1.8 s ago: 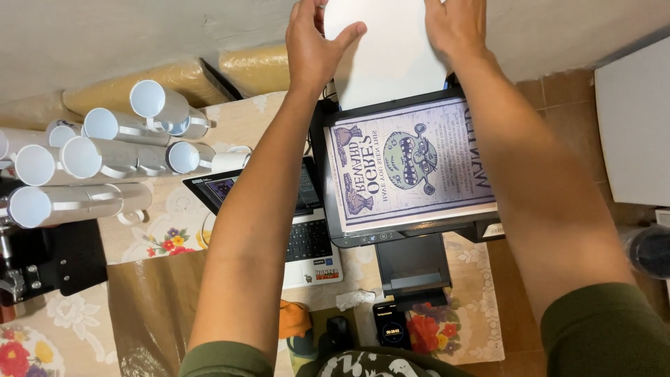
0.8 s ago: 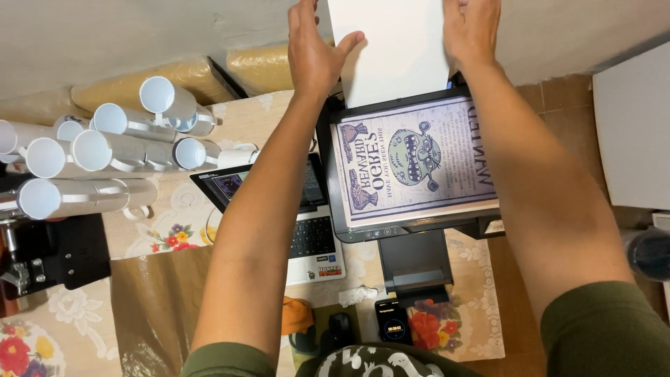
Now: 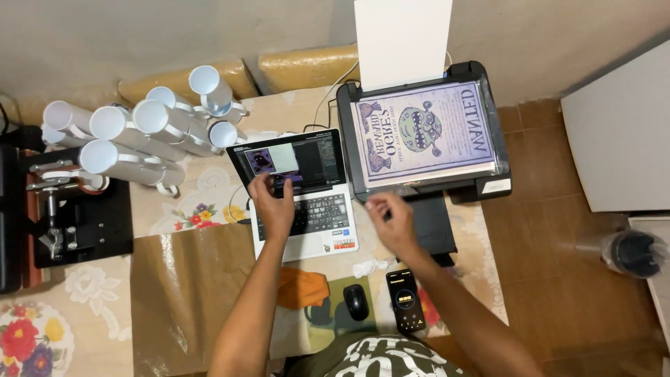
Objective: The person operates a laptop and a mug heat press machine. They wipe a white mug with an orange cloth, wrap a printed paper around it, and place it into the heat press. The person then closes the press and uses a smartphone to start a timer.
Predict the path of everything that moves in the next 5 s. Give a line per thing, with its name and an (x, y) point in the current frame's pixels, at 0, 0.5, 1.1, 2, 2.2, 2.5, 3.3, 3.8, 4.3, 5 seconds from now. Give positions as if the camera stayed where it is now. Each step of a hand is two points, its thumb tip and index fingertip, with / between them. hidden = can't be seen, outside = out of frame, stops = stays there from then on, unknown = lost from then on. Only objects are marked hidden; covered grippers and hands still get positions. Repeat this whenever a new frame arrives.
left hand: (289, 182)/(269, 173) (277, 274)/(262, 260) (297, 290)/(289, 268) (296, 274)/(293, 266) (294, 273)/(292, 267) (292, 273)/(291, 268) (291, 275)/(291, 268) (292, 275)/(291, 269) (290, 278)/(290, 269) (297, 284)/(293, 263)
right hand: (371, 201)/(374, 195) (304, 276)/(304, 266) (306, 262)/(300, 244) (305, 265)/(299, 244) (306, 264)/(300, 244) (306, 264)/(300, 244) (307, 263)/(301, 245) (307, 263)/(298, 246) (315, 276)/(315, 257) (352, 300)/(355, 286)

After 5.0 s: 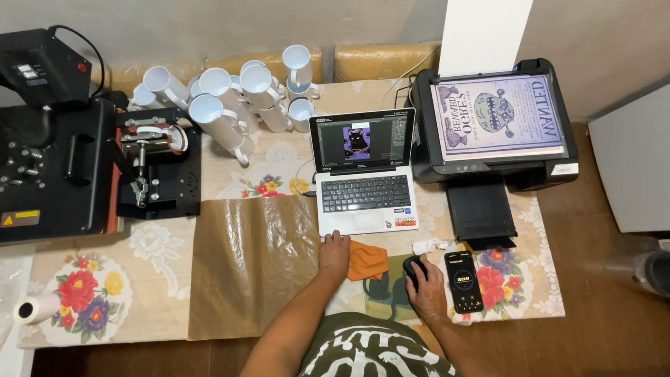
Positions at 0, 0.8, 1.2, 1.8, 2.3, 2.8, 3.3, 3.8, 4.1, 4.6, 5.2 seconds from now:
orange cloth: (365, 261) (365, 261) (365, 261) (351, 256) (312, 230) (286, 195) (328, 210) (347, 252) (344, 250) (349, 258) (349, 258)
black computer mouse: (414, 269) (406, 266) (403, 260) (410, 270) (404, 267) (397, 261) (390, 245) (395, 252) stops
green cat-print mouse pad: (393, 287) (393, 287) (393, 287) (393, 287) (393, 288) (386, 285) (379, 269) stops
crumpled white tissue: (429, 246) (429, 246) (429, 246) (429, 246) (429, 246) (429, 246) (424, 236) (421, 230) (408, 241) (387, 277) (328, 58)
left hand: (347, 262)/(345, 241) (346, 235)/(342, 209) (344, 236)/(340, 214) (370, 281)/(373, 250) (311, 239)/(308, 235) (287, 206)/(280, 202) (325, 222)/(319, 216) (356, 275)/(358, 267) (367, 280)/(370, 255) (390, 280)/(400, 262) (324, 87)/(333, 59)
right hand: (408, 276)/(412, 261) (400, 271)/(404, 254) (397, 265)/(400, 249) (407, 285)/(409, 246) (407, 287)/(406, 257) (394, 276)/(400, 253) (384, 258)/(395, 238) (417, 232)/(418, 228) (414, 245)/(415, 240) (388, 278)/(390, 270) (391, 269)/(394, 255)

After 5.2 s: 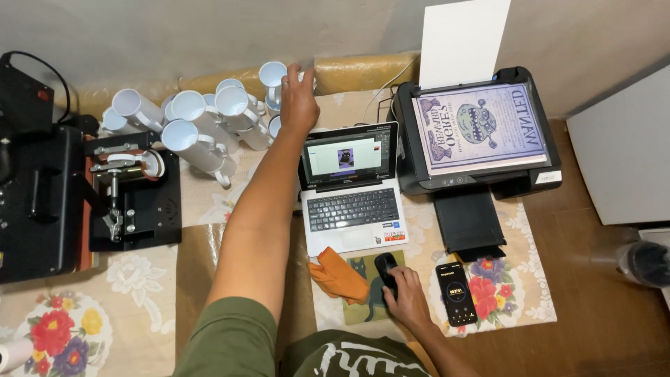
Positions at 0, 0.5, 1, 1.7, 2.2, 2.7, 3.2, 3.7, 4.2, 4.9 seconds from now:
crumpled white tissue: (308, 75) (317, 118) stops
left hand: (306, 105)/(313, 76) (324, 141)/(311, 129) (332, 241)/(329, 228) (342, 285)/(334, 275) (342, 285)/(333, 276) (342, 285)/(333, 276) (342, 286)/(333, 277) (342, 287)/(333, 277) (343, 287)/(333, 277) (339, 303)/(333, 281)

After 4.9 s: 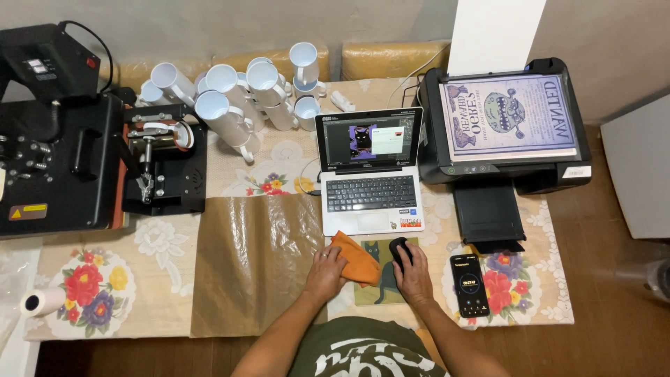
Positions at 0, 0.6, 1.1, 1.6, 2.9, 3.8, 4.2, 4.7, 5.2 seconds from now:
orange cloth: (355, 260) (362, 265) (364, 257) (356, 268) (420, 276) (266, 284) (168, 302) (93, 295) (74, 302)
left hand: (351, 284)/(346, 262) (360, 275)/(353, 268) (359, 262)/(354, 254) (350, 271)/(335, 274) (410, 283)/(397, 255) (285, 290)/(281, 275) (191, 303)/(187, 289) (119, 298)/(99, 291) (157, 213)/(138, 198)
right hand: (393, 261)/(396, 244) (366, 277)/(366, 244) (378, 240)/(357, 231) (387, 240)/(365, 237) (414, 273)/(413, 265) (282, 278)/(288, 270) (258, 297)/(263, 293) (288, 303)/(300, 296) (327, 296)/(342, 295)

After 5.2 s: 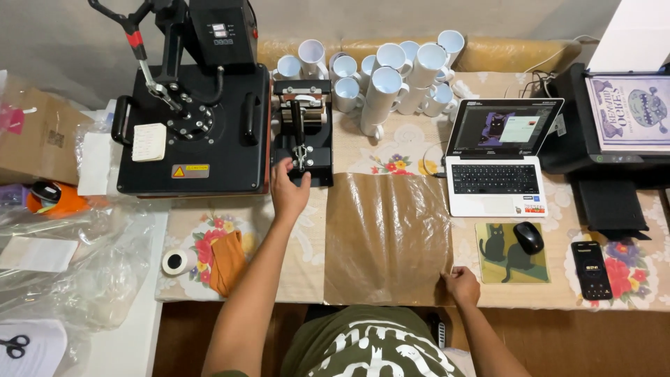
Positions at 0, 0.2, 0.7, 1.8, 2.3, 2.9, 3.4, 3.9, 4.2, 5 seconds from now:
orange cloth: (226, 262) (226, 262) (237, 259) (322, 154) (320, 161) (313, 101) (302, 111) (327, 106) (351, 140) (397, 239)
black mug press with lever: (301, 133) (301, 133) (301, 133) (304, 135) (297, 124) (313, 139) (313, 141) (314, 139) (312, 137) (302, 133)
white mug with printed wrap: (306, 110) (306, 110) (306, 110) (306, 110) (306, 110) (306, 110) (302, 111) (322, 111) (349, 127) (383, 229)
small brown protective wrap sheet: hidden hidden hidden hidden hidden hidden hidden hidden (342, 120) (398, 189)
left hand: (307, 179)/(291, 163) (290, 159)/(283, 155) (251, 245)/(227, 248) (320, 103)/(315, 106) (311, 162)/(309, 184) (307, 223)/(325, 218) (310, 226)/(321, 225) (315, 230)/(318, 231) (324, 235)/(319, 229) (360, 223)/(355, 198)
right hand: (441, 274)/(454, 274) (448, 267)/(456, 277) (408, 245)/(416, 236) (335, 146)/(339, 119) (325, 173)/(320, 149) (324, 115)/(328, 103) (303, 113)/(308, 100) (328, 120)/(333, 104) (357, 150)/(366, 139) (396, 245)/(408, 243)

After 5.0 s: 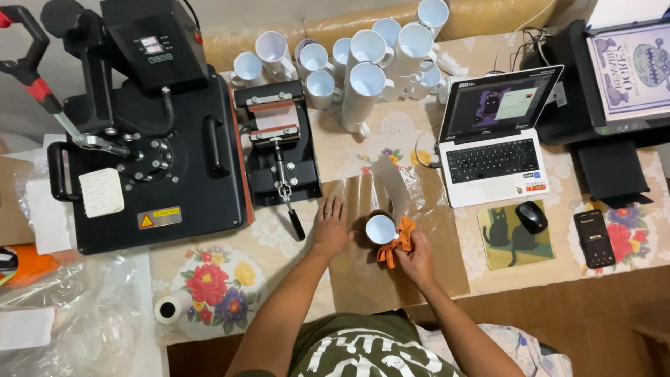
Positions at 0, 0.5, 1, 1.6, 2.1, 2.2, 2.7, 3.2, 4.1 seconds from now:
orange cloth: (397, 243) (406, 250) (412, 240) (416, 239) (419, 239) (419, 239) (409, 241) (389, 230) (348, 209)
white mug with printed wrap: (380, 229) (385, 245) (392, 251) (397, 241) (397, 238) (396, 239) (390, 243) (372, 224) (334, 194)
small brown protective wrap sheet: (390, 186) (412, 196) (426, 193) (376, 194) (348, 216) (345, 221) (336, 230) (287, 275) (288, 273)
left hand: (356, 231)/(346, 204) (366, 227)/(360, 204) (404, 219)/(409, 216) (396, 222)/(395, 215) (387, 225)/(385, 220) (380, 220)/(380, 214) (339, 233)/(330, 218) (274, 270)/(267, 258) (278, 267)/(253, 257)
right hand: (396, 246)/(408, 243) (402, 254)/(412, 249) (409, 250)/(414, 234) (412, 247)/(419, 235) (413, 247)/(422, 232) (414, 247)/(423, 234) (409, 254)/(411, 231) (388, 235)/(394, 219) (351, 215)/(358, 198)

